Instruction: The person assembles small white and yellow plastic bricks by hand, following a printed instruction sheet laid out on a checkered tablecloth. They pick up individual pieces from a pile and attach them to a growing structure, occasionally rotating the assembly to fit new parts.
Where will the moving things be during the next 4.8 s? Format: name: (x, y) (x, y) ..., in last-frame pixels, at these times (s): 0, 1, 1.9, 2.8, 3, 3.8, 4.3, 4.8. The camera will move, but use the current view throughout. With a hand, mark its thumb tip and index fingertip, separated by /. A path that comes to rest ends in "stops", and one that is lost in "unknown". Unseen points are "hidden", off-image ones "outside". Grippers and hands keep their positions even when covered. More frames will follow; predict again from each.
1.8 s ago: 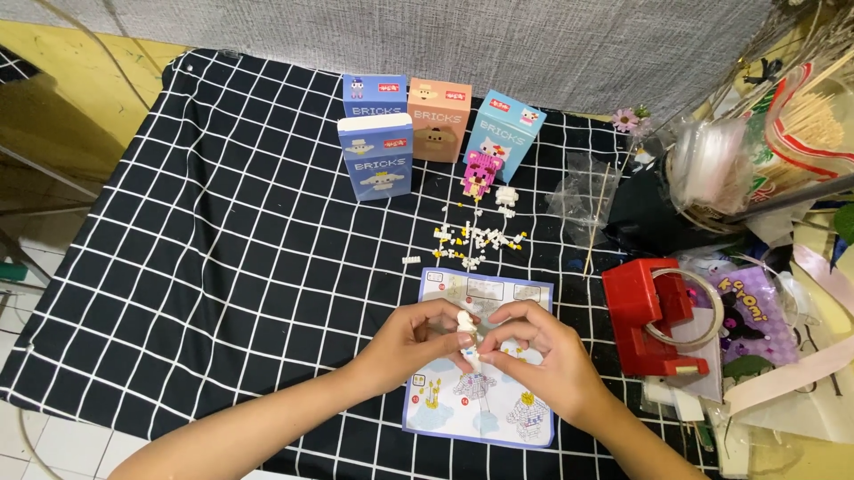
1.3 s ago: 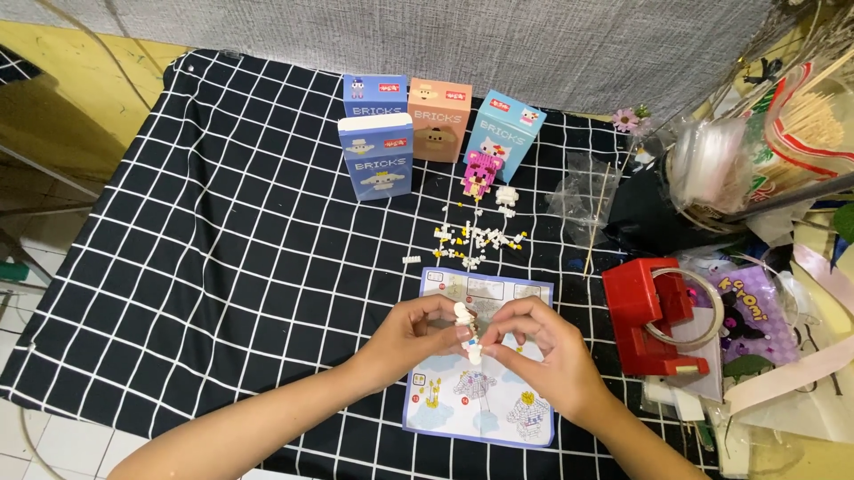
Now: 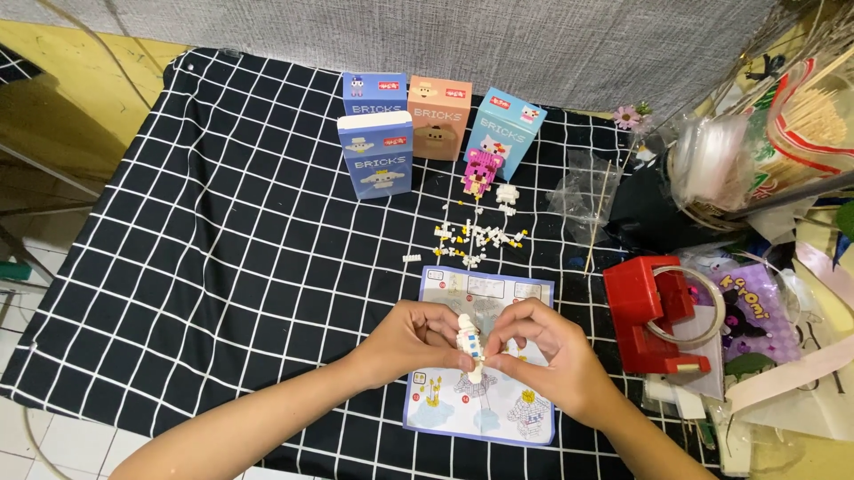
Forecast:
white brick figure with blue eyes: (470, 345) (469, 336) (473, 355) (472, 343) (459, 311) (437, 273) (452, 287) (478, 332)
left hand: (471, 369)/(462, 352) (471, 362)/(473, 335) (471, 389)/(478, 363) (480, 373)/(473, 333) (468, 342)/(465, 300) (441, 293)/(440, 261) (454, 310)/(458, 269) (476, 359)/(488, 325)
right hand: (487, 363)/(496, 334) (493, 356)/(504, 344) (483, 380)/(509, 356) (505, 362)/(497, 342) (508, 358)/(496, 336) (515, 334)/(505, 325) (505, 340)/(506, 338) (503, 351)/(500, 336)

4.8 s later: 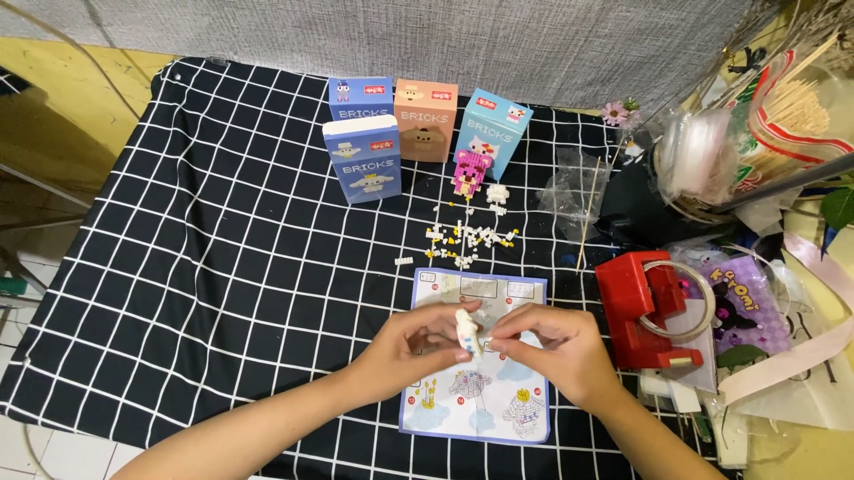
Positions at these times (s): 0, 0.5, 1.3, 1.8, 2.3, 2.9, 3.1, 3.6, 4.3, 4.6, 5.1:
left hand: (466, 360)/(478, 325) (465, 354)/(481, 319) (462, 347)/(480, 318) (462, 341)/(479, 316) (469, 347)/(485, 332) (461, 348)/(476, 329) (460, 345)/(475, 324) (463, 352)/(478, 330) (462, 346)/(473, 327) (461, 344)/(474, 323) (463, 352)/(478, 325)
right hand: (493, 351)/(490, 337) (487, 346)/(485, 334) (488, 350)/(492, 339) (481, 345)/(475, 327) (482, 352)/(466, 342) (484, 353)/(480, 341) (487, 349)/(484, 338) (486, 363)/(488, 352) (483, 353)/(481, 343) (485, 348)/(483, 332) (483, 352)/(492, 331)

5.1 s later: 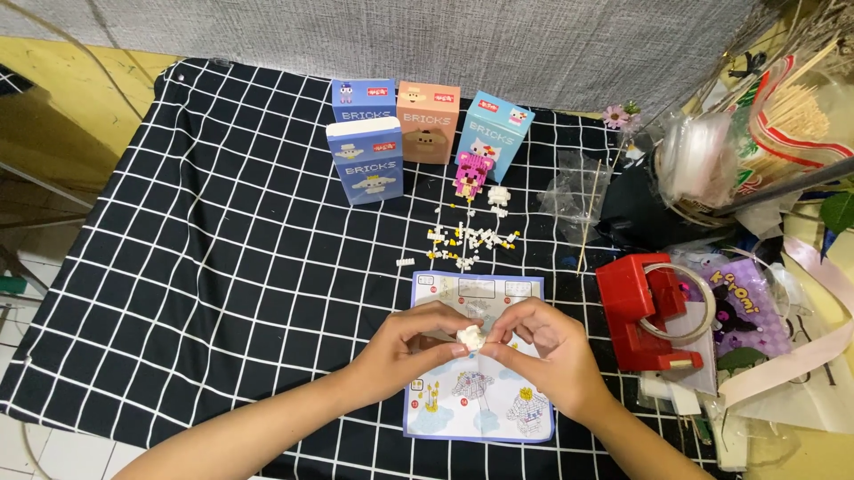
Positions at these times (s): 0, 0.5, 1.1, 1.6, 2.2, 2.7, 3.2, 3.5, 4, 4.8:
white brick figure with blue eyes: (471, 339) (475, 359) (473, 361) (455, 319) (471, 315) (472, 316) (479, 306) (478, 309) (481, 291) (470, 330)
left hand: (465, 352)/(480, 326) (466, 370)/(486, 347) (467, 373)/(484, 351) (446, 324)/(456, 308) (452, 323)/(462, 319) (453, 327)/(464, 326) (460, 323)/(461, 294) (457, 322)/(448, 289) (441, 310)/(419, 260) (419, 249)/(423, 235)
right hand: (485, 353)/(494, 332) (486, 372)/(485, 335) (482, 377)/(477, 344) (471, 358)/(473, 309) (491, 323)/(483, 317) (495, 326)/(484, 320) (506, 321)/(502, 300) (507, 321)/(504, 303) (519, 305)/(517, 292) (494, 339)/(486, 335)

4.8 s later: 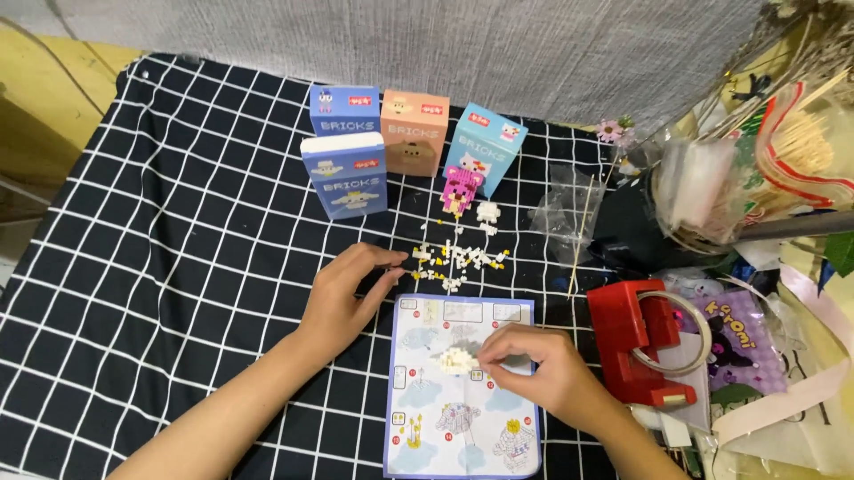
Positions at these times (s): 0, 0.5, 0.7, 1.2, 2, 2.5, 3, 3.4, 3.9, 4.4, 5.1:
long white brick: (387, 289) (387, 289) (389, 285) (408, 296) (428, 318) hidden hidden hidden hidden hidden (433, 319)
small white brick: hidden hidden hidden hidden (445, 253) (445, 253) (445, 253) (448, 248) (457, 331) stops
left hand: (400, 274)/(405, 260) (385, 279)/(394, 263) (390, 296)/(391, 277) (413, 309)/(408, 297) (435, 344)/(432, 320) (432, 344)/(432, 324) (427, 345)/(428, 313) (425, 345)/(425, 320) (424, 333)/(425, 324) (434, 345)/(431, 321) (428, 334)/(428, 311)
right hand: (482, 370)/(474, 367) (507, 334)/(495, 324) (513, 321)/(504, 307) (506, 327)/(495, 318) (507, 328)/(494, 318) (504, 297)/(496, 300) (462, 255)/(446, 253) (455, 249)/(454, 251) (467, 341)/(461, 344) (495, 283)/(485, 283) (494, 276)/(481, 268)

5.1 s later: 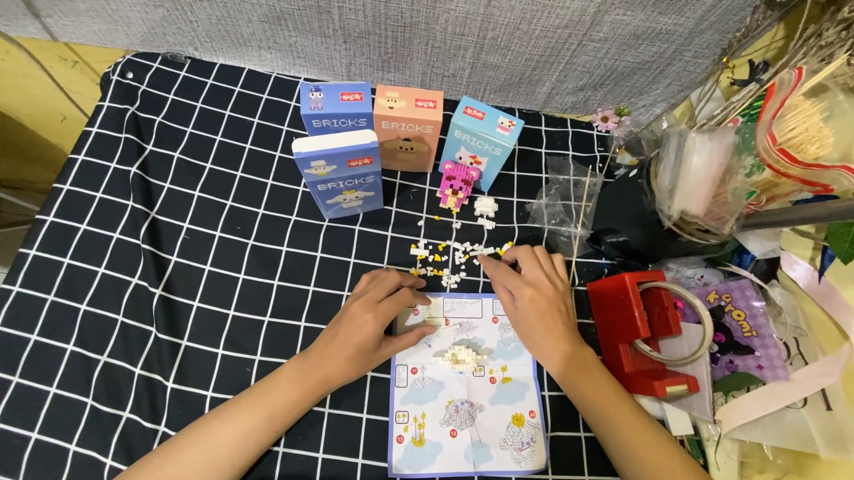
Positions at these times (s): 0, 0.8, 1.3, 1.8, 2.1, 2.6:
small white brick: (480, 255) (484, 290) (474, 315) stops
left hand: (428, 330)/(429, 306) (431, 339)/(430, 311) (433, 339)/(430, 313) (433, 335)/(424, 309) (400, 263)/(405, 256) (415, 256)/(409, 252)
right hand: (494, 270)/(481, 263) (490, 294)/(488, 290) (483, 318)/(478, 317) (503, 284)/(492, 268) (487, 281)/(478, 277) (494, 293)/(494, 292)

